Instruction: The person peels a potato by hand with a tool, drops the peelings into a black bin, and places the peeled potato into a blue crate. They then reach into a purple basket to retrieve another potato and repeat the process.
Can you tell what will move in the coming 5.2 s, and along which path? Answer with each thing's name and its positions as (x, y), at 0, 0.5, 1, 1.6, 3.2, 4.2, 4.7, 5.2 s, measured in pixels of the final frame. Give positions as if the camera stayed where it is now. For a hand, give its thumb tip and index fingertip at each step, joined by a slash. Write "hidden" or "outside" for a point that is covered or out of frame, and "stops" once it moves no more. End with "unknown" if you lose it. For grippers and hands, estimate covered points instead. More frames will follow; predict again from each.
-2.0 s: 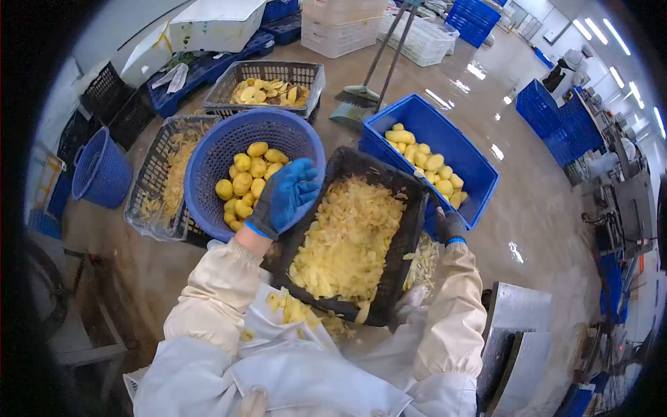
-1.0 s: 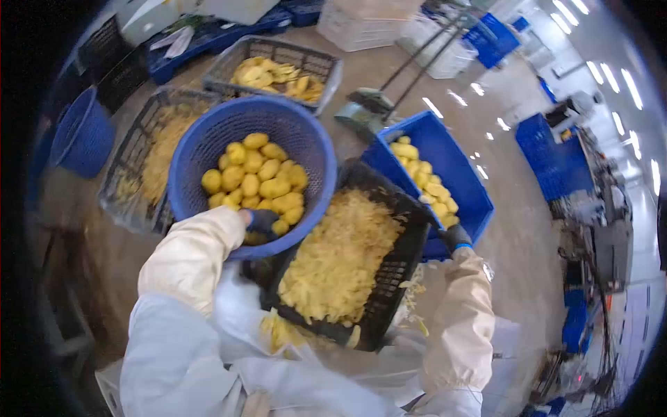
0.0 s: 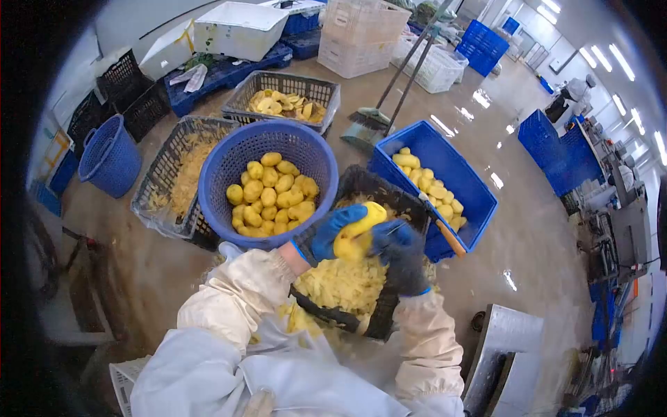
large yellow potato: (359, 230) (364, 243) (371, 242) (354, 209) (362, 233) (369, 225) stops
metal hand peeler: (373, 236) (413, 216) (426, 222) (374, 228) (400, 218) (362, 252) (358, 249) (396, 228)
left hand: (363, 211)/(380, 217) (367, 218)/(379, 218) (369, 213)/(388, 224) (347, 188)/(364, 194) (360, 212)/(382, 218) (374, 230)/(383, 219) (362, 215)/(377, 212) (359, 204)/(382, 214)
right hand: (389, 230)/(385, 227) (409, 222)/(410, 223) (430, 219)/(427, 218) (383, 232)/(386, 225) (403, 216)/(403, 215) (366, 253)/(371, 243) (365, 250)/(368, 243) (399, 233)/(401, 229)

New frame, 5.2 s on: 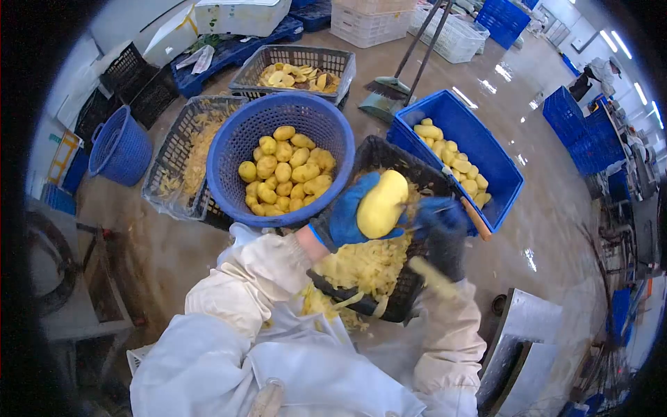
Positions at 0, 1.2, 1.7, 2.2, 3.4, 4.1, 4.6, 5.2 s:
large yellow potato: (382, 204) (378, 205) (376, 199) (370, 197) (389, 237) (387, 226) (398, 221) (397, 218)
metal hand peeler: (418, 206) (382, 228) (377, 230) (370, 233) (449, 202) (414, 211) (424, 212) (431, 206)
left hand: (375, 179)/(402, 191) (377, 181)/(401, 192) (371, 177)/(393, 186) (366, 175)/(389, 184) (387, 206)/(408, 218) (387, 210)/(410, 217) (405, 253)/(417, 205) (396, 240)/(412, 188)
right hand: (421, 213)/(424, 208) (401, 226)/(402, 218) (396, 223)/(397, 216) (392, 220)/(391, 216) (443, 199)/(443, 198) (439, 202)/(439, 199) (455, 198)/(448, 203) (437, 201)/(437, 202)

